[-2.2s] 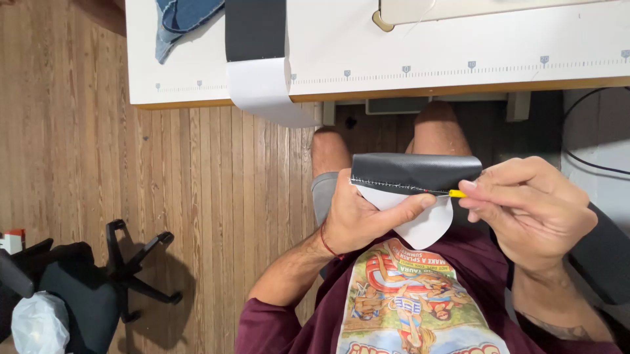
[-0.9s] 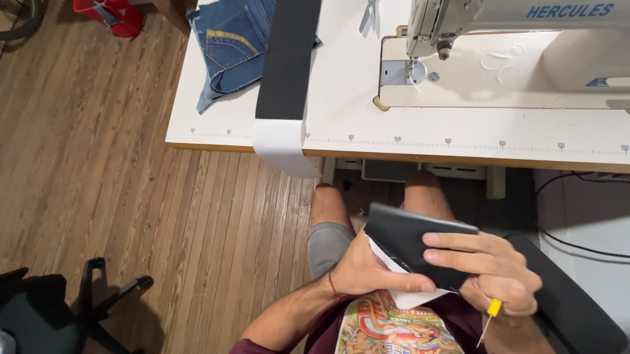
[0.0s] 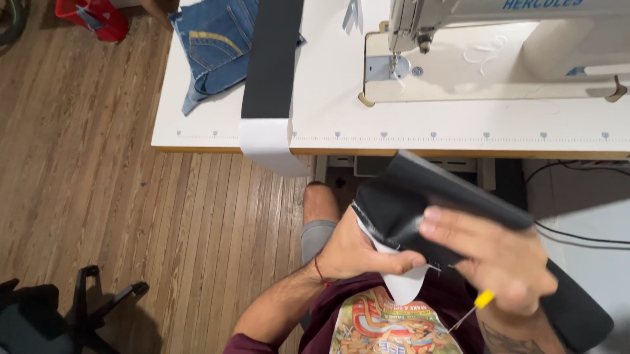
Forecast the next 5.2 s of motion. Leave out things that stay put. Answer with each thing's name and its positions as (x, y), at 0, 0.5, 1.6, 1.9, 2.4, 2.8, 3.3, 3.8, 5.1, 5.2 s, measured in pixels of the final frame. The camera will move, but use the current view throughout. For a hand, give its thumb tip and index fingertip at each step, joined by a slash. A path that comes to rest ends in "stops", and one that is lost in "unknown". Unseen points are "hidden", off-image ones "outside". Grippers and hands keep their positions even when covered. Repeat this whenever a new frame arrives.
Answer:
black leather strip with stitched white fabric ends: (413, 221) (410, 211) (386, 212) (391, 217) (392, 214) (387, 210) (379, 209) (378, 205) (388, 200) (395, 197)
yellow-handled seam ripper: (480, 303) (508, 294) (468, 254) (460, 242) (455, 236) (443, 231) (432, 222) (485, 215) (470, 227) (466, 232)
left hand: (423, 260)/(426, 218) (410, 275)/(415, 202) (421, 231)/(407, 212) (430, 232)/(419, 226) (429, 233)/(422, 221) (425, 227)/(417, 217) (420, 226)/(418, 209) (411, 222)/(402, 212) (418, 213)/(415, 206) (427, 211)/(426, 209)
right hand: (483, 282)/(466, 272) (456, 244)/(436, 216) (453, 259)/(469, 251) (450, 243)/(475, 252) (444, 240)/(475, 245) (429, 248)/(473, 241) (426, 232)/(450, 230) (455, 227)/(471, 219) (471, 230)/(473, 238) (466, 235)/(478, 244)

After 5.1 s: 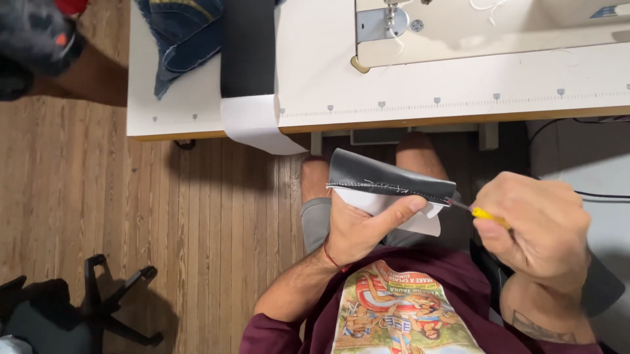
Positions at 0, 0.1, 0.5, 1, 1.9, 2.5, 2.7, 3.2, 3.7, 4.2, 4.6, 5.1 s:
black leather strip with stitched white fabric ends: (388, 187) (395, 183) (420, 166) (454, 153) (442, 150) (441, 155) (430, 153) (436, 151) (437, 154) (444, 153) (441, 152) (437, 150)
yellow-handled seam ripper: (480, 213) (476, 219) (491, 203) (511, 188) (551, 180) (565, 184) (541, 165) (514, 190) (513, 196) (499, 190) (537, 184) (531, 197)
left hand: (422, 200)/(418, 192) (432, 198)/(430, 194) (457, 187)/(455, 176) (491, 178)/(487, 168) (476, 173)/(469, 160) (473, 178)/(466, 154) (462, 171)/(449, 151) (474, 173)/(469, 156) (475, 181)/(467, 162) (487, 182)/(487, 162) (477, 176)/(473, 159) (474, 181)/(462, 166)
right hand: (482, 220)/(483, 224) (477, 224)/(488, 229) (501, 203)/(521, 221) (530, 188)/(505, 211) (540, 180)/(535, 183) (484, 165)/(549, 178) (496, 173)/(533, 163) (521, 184)/(524, 205) (531, 189)/(522, 213) (515, 189)/(504, 209) (559, 179)/(527, 217) (474, 188)/(519, 189)

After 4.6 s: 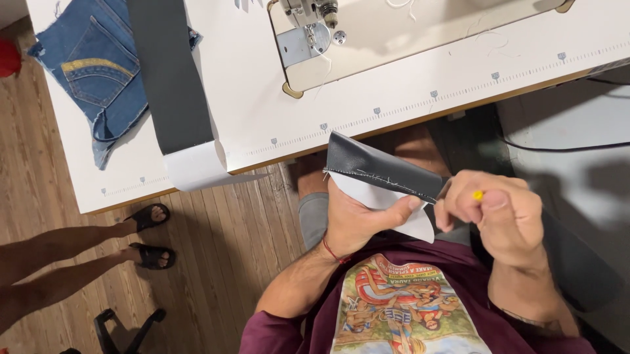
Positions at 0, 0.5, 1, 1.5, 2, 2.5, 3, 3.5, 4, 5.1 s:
black leather strip with stitched white fabric ends: (380, 179) (374, 180) (373, 180) (368, 184) (366, 187) (368, 188) (368, 185) (369, 186) (372, 185) (374, 186)
yellow-handled seam ripper: (477, 196) (475, 210) (496, 272) (500, 201) (461, 234) (463, 234) (465, 234) (464, 234) (458, 225) (499, 240)
left hand: (419, 199)/(413, 180) (415, 207)/(403, 190) (415, 214)/(402, 187) (412, 206)/(407, 190) (417, 210)/(412, 194) (414, 211)/(404, 195) (412, 209)/(402, 195) (415, 214)/(412, 194) (417, 212)/(402, 190) (416, 212)/(404, 197)
right hand: (493, 195)/(478, 226) (421, 207)/(462, 203) (417, 188)/(452, 220) (421, 194)/(482, 197) (464, 236)/(445, 233) (454, 231)/(459, 234) (456, 231)/(446, 223) (454, 235)/(443, 230) (450, 226)/(442, 220) (416, 197)/(476, 222)

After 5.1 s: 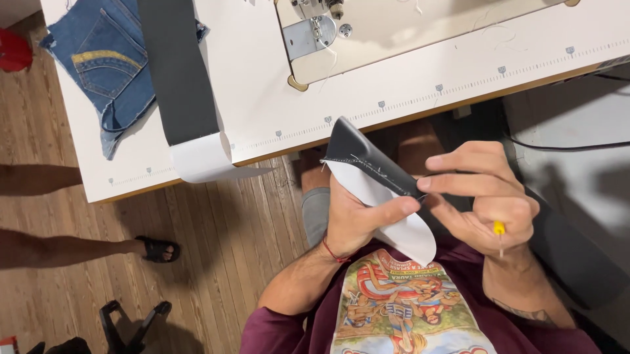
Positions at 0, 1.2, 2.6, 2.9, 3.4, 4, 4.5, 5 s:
black leather strip with stitched white fabric ends: (376, 177) (364, 181) (373, 176) (380, 194) (327, 198) (263, 205) (249, 208) (243, 229)
yellow-handled seam ripper: (499, 231) (444, 218) hidden (469, 135) (387, 157) (351, 147) (326, 133) (244, 200)
left hand: (417, 203)/(406, 189) (406, 201)/(396, 185) (414, 201)/(405, 167) (393, 212)/(386, 209) (318, 185)/(300, 179) (267, 207)/(226, 181) (244, 206)/(224, 198) (237, 211)/(226, 202)
right hand: (418, 188)/(477, 213) (443, 221)/(435, 220) (472, 185)/(443, 205) (469, 221)/(441, 154) (324, 173)/(366, 168) (284, 176)/(334, 160) (270, 183)/(300, 147) (243, 215)/(208, 189)

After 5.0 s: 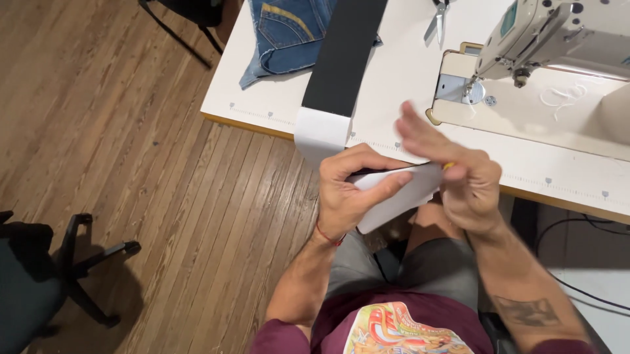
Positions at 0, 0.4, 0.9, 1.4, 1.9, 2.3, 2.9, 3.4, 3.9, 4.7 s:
black leather strip with stitched white fabric ends: (402, 193) (399, 191) (408, 198) (411, 179) (460, 234) (459, 230) (419, 183) (416, 176) (408, 205) (423, 207)
yellow-handled seam ripper: (449, 166) (507, 153) (475, 199) (506, 167) (506, 137) (513, 153) outside (469, 194) (482, 140) (522, 160)
left hand: (408, 176)/(404, 165) (407, 178)/(401, 166) (420, 182)/(417, 171) (417, 176)/(410, 160) (445, 210)/(448, 194) (466, 213)/(454, 186) (381, 180)/(373, 162) (424, 184)/(414, 159) (392, 199)/(395, 184) (416, 159)/(416, 154)
right hand: (452, 175)/(405, 146) (514, 160)/(476, 168) (451, 208)/(431, 166) (432, 187)/(481, 185) (463, 204)/(495, 167) (456, 198)/(501, 177) (574, 149)/outside (422, 190)/(452, 202) (449, 198)/(473, 162) (496, 172)/(491, 170)

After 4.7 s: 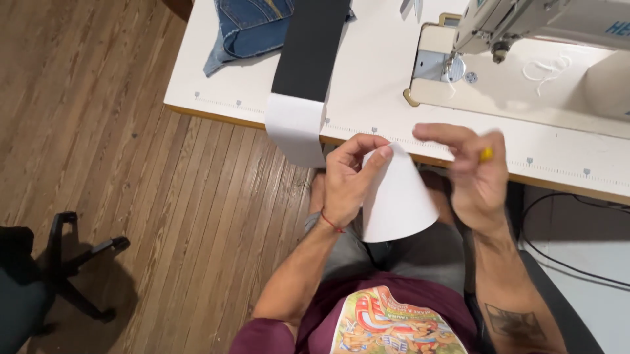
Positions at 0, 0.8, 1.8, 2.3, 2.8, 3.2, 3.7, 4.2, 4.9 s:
black leather strip with stitched white fabric ends: (397, 199) (342, 182) (362, 163) (409, 167) (316, 176) (326, 171) (289, 246) (391, 261) (428, 222)
yellow-handled seam ripper: (486, 154) (367, 76) (394, 106) (450, 72) (365, 120) hidden hidden hidden (495, 140)
left hand: (389, 149)/(389, 143) (336, 141)/(336, 143) (367, 118)/(363, 115) (364, 172)/(375, 163) (283, 132)/(288, 140) (277, 144)/(275, 151) (285, 248)/(308, 224) unknown
right hand: (466, 163)/(463, 159) outside (385, 106)/(382, 108) (455, 81)/(443, 98) (394, 117)/(366, 115) (450, 123)/(399, 115) (513, 177)/(546, 178) (432, 347)/(474, 272) (448, 188)/(488, 163)

